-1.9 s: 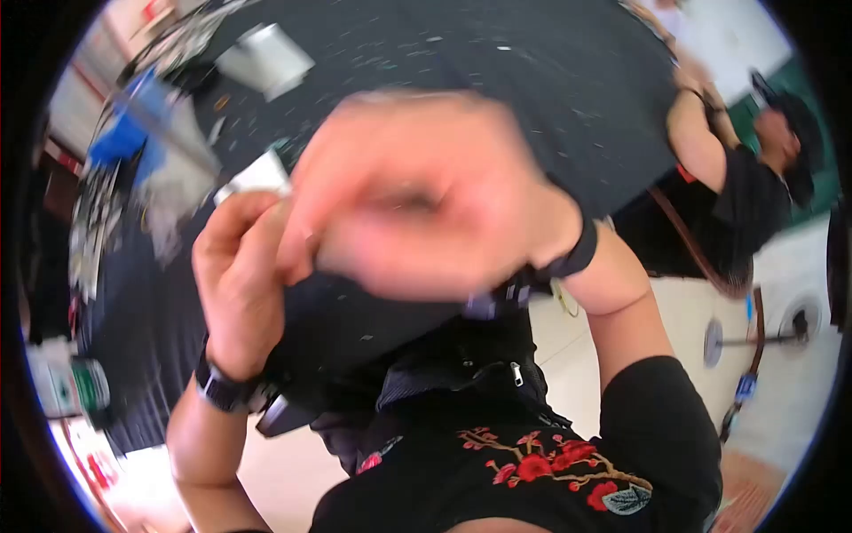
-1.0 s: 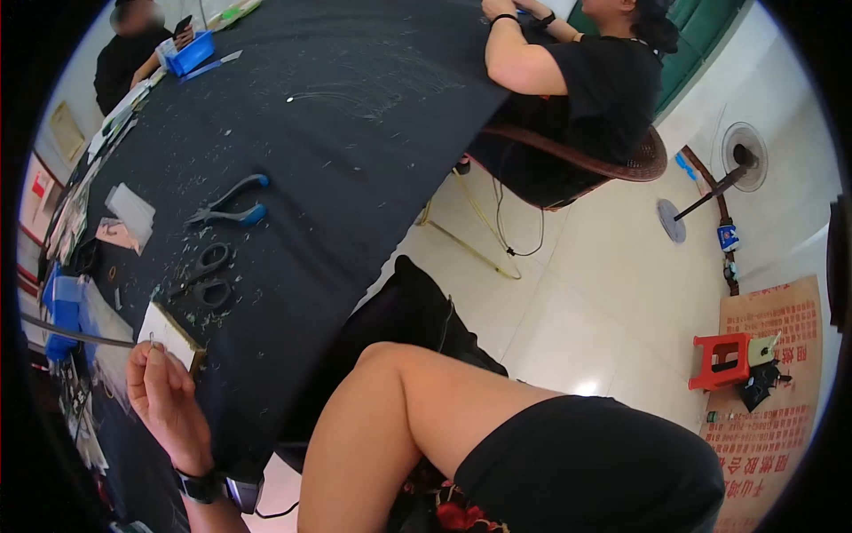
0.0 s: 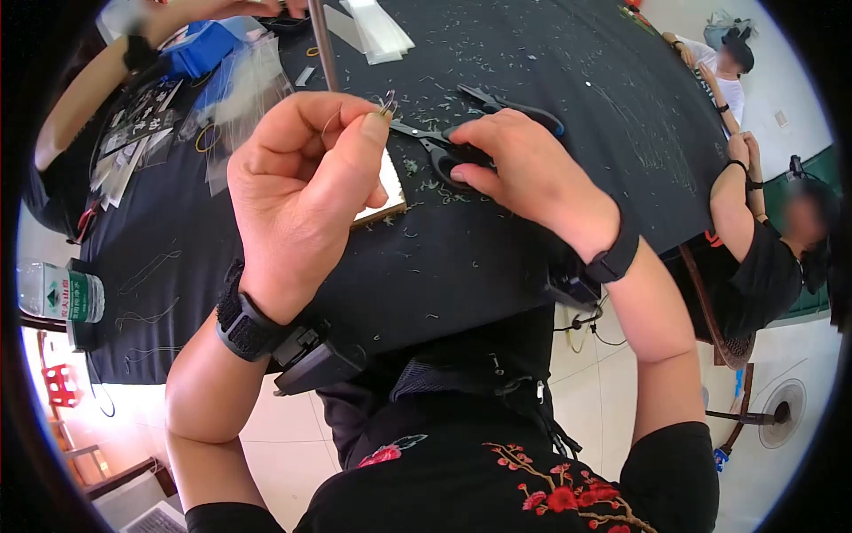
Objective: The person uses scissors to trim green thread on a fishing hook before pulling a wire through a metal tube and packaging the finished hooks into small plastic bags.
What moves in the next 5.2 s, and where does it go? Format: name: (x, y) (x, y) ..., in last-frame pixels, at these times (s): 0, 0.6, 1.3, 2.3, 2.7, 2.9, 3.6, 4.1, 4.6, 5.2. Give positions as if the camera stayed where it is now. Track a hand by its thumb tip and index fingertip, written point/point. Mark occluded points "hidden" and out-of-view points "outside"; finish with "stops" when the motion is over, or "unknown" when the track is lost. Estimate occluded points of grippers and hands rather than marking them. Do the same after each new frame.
black scissors: (439, 147) (444, 22) (414, 112) (416, 107) (416, 106) (433, 101) (477, 116) (489, 100) (480, 103) (457, 102)
fishing hooks with green thread: (386, 108) (320, 66) (310, 66) (325, 67) (325, 72) (328, 76) (423, 154) (425, 168) (440, 186) (448, 182)
left hand: (366, 114)/(375, 111) (313, 97)/(296, 93) (290, 77)/(295, 81) (307, 79)/(312, 77) (319, 91)/(314, 86) (316, 88)/(312, 88) (410, 159)/(404, 171) (412, 174)/(407, 181) (428, 191)/(422, 198) (434, 190)/(429, 195)
right hand: (466, 165)/(467, 140) (443, 91)/(417, 8) (438, 164)/(402, 82) (459, 140)/(405, 80) (455, 141)/(411, 72) (459, 133)/(421, 72) (442, 157)/(434, 100) (440, 145)/(438, 73) (443, 160)/(438, 97) (430, 142)/(422, 90)

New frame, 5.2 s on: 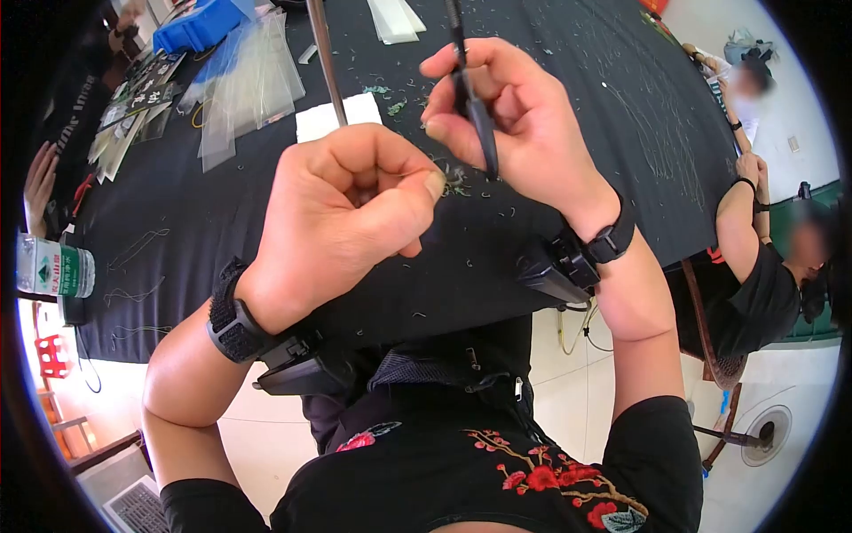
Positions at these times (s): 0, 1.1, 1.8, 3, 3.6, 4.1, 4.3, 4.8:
black scissors: (466, 91) (435, 199) (491, 102) (432, 113) (504, 81) (530, 78) (542, 79) (622, 72)
fishing hooks with green thread: (449, 177) (400, 146) (351, 85) (354, 76) (425, 141) (441, 136) (442, 141) (510, 72)
left hand: (433, 185)/(426, 190) (405, 150)/(397, 159) (332, 86)/(336, 104) (338, 84)/(347, 93) (411, 147)/(408, 162) (384, 110)/(410, 123) (371, 106)/(397, 119) (282, 54)/(324, 54)
right hand: (433, 131)/(429, 75) (454, 150)/(405, 135) (438, 157)/(444, 62) (423, 160)/(417, 93) (442, 147)/(433, 74) (470, 148)/(469, 82) (468, 146)/(470, 73) (524, 91)/(563, 34)

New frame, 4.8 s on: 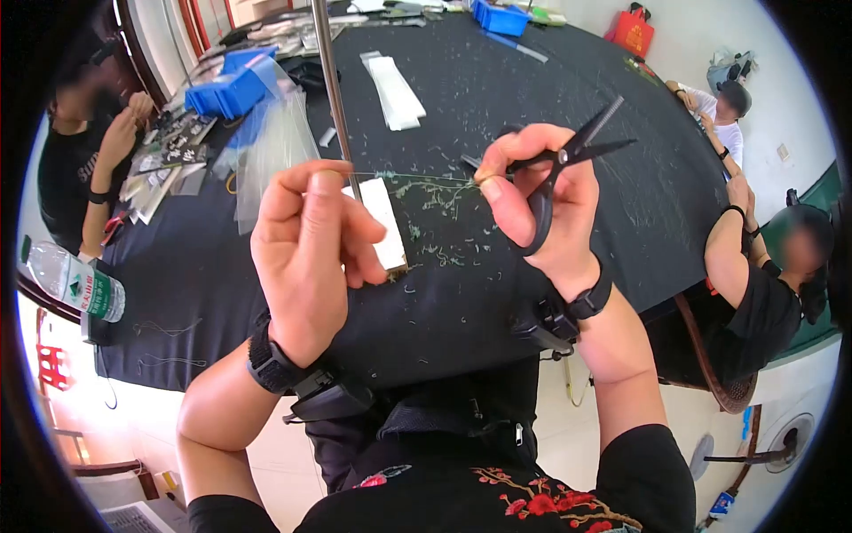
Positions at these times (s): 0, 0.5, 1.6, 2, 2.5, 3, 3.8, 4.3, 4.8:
black scissors: (555, 164) (657, 200) (735, 303) (571, 287) (538, 262) (486, 257) (487, 263) stops
fishing hooks with green thread: (473, 181) (567, 214) (574, 344) (492, 331) (456, 322) (426, 327) (443, 343) (508, 284) (496, 298)
left hand: (327, 173)/(353, 170) (170, 223)/(168, 174) (491, 356)/(510, 280) (449, 335)/(457, 314) (425, 325)/(437, 324) (395, 344)/(410, 335) (433, 336)/(433, 344) (355, 323)/(379, 258) (419, 356)/(424, 298)
right hand: (486, 190)/(511, 144) (588, 216)/(636, 170) (601, 366)/(676, 304) (514, 332)/(526, 300) (489, 334)/(524, 249) (499, 296)/(502, 258) (475, 355)/(475, 352) (539, 271)/(548, 274) (530, 285)/(539, 290)

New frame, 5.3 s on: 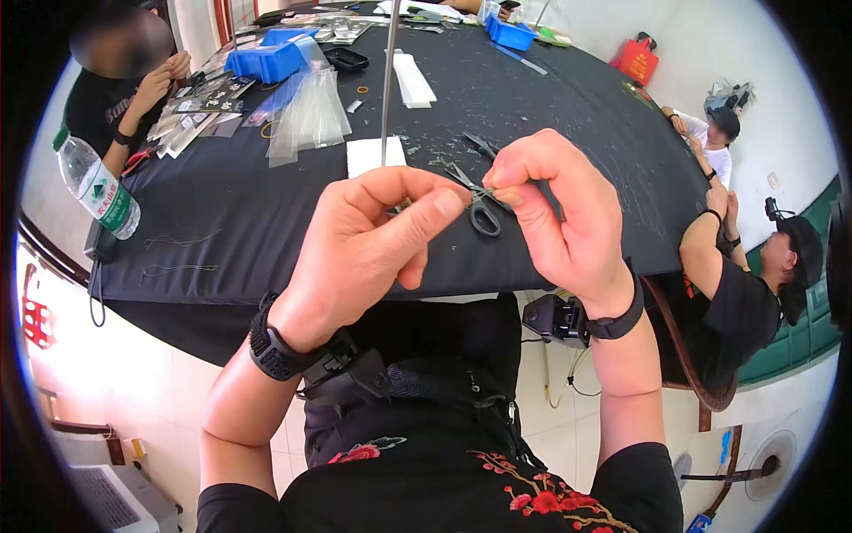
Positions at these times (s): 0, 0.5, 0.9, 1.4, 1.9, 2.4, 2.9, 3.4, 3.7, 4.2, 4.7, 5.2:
fishing hooks with green thread: (485, 193) (540, 202) (488, 200) (509, 217) (497, 220) (483, 241) (484, 242) (480, 212) (470, 213) (461, 218) (465, 229) (462, 199)
left hand: (449, 199)/(457, 203) (435, 288)/(441, 311) (435, 443)/(455, 450) (330, 199)/(403, 177) (452, 237)/(462, 213) (459, 223)/(475, 221) (476, 245)/(478, 247) (467, 222)/(466, 214) (452, 227)/(448, 217) (441, 231)/(437, 226) (456, 235)/(453, 232) (447, 194)/(451, 206)
right hand: (507, 181)/(511, 177) (547, 190)/(558, 191) (489, 190)/(496, 189) (527, 218)/(529, 213) (516, 214)/(522, 202) (498, 248)/(501, 234) (499, 245)/(504, 232) (501, 227)/(507, 212) (481, 230)/(491, 215) (506, 228)/(510, 216) (479, 231)/(485, 220) (477, 202)/(478, 195)

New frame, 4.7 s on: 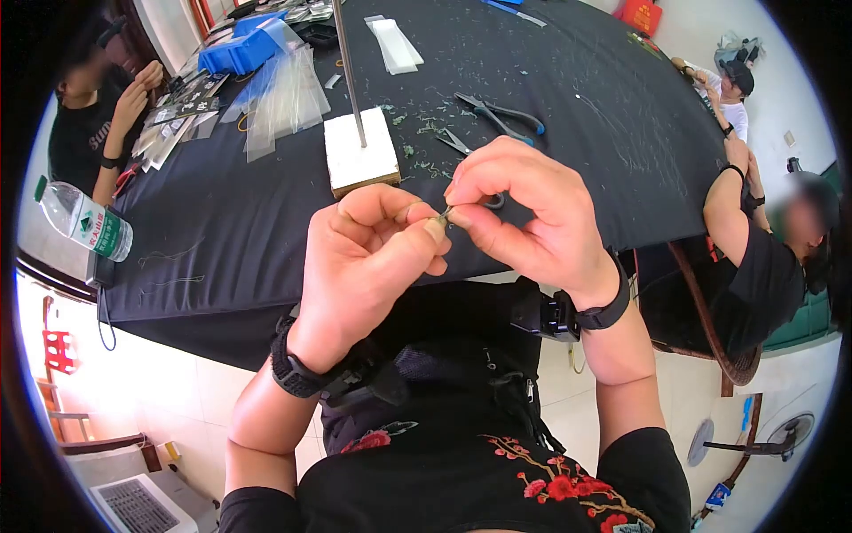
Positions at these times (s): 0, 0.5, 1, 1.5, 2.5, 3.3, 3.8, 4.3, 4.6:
black scissors: (467, 153) (472, 156) (475, 158) (510, 26) (477, 21) (469, 15) (466, 17) (461, 20) (460, 21)
fishing hooks with green thread: (445, 216) (440, 176) (421, 38) outside outside outside outside outside outside
left hand: (433, 224)/(431, 220) (419, 173)/(429, 185) outside outside outside outside outside outside outside
right hand: (463, 215)/(468, 203) (460, 178)/(459, 169) (490, 182)/(496, 158) (511, 60)/(493, 34) (452, 38)/outside (462, 28)/outside (468, 31)/outside (473, 37)/outside (477, 40)/outside

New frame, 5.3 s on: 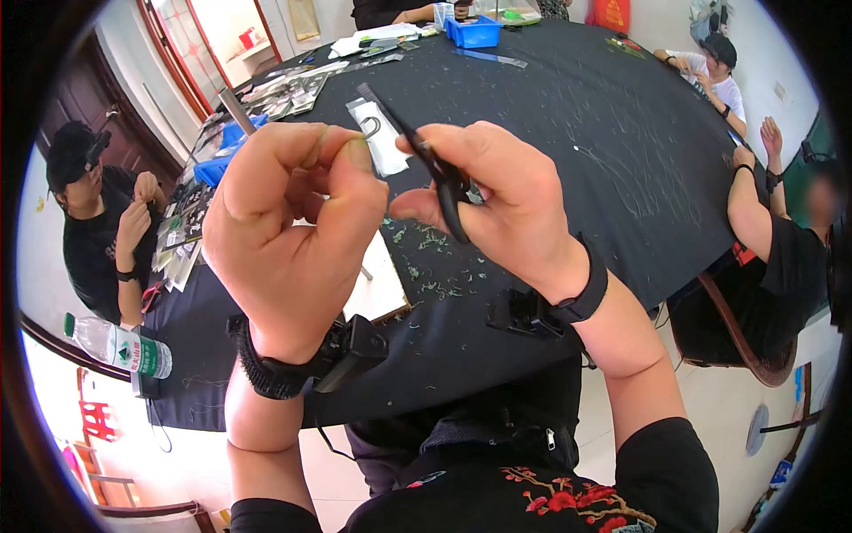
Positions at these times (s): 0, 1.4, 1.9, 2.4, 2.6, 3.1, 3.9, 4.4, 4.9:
black scissors: (426, 152) (436, 159) (436, 160) (441, 158) (451, 141) (436, 158) (436, 165) (429, 168) (429, 170)
fishing hooks with green thread: (369, 129) (400, 137) (405, 139) (404, 138) (402, 128) (402, 133) (405, 138) stops
left hand: (328, 150)/(331, 139) (371, 158)/(374, 130) (385, 155)/(381, 124) (382, 153)/(374, 122) (378, 148)/(373, 118) (376, 153)/(378, 121) (389, 156)/(390, 128) (374, 151)/(374, 122) (380, 150)/(378, 124)
right hand: (412, 207)/(419, 150) (421, 185)/(427, 131) (422, 185)/(425, 136) (426, 189)/(431, 146) (420, 190)/(435, 132) (420, 194)/(429, 127) (425, 199)/(424, 144) (423, 208)/(423, 142) (411, 216)/(420, 152)

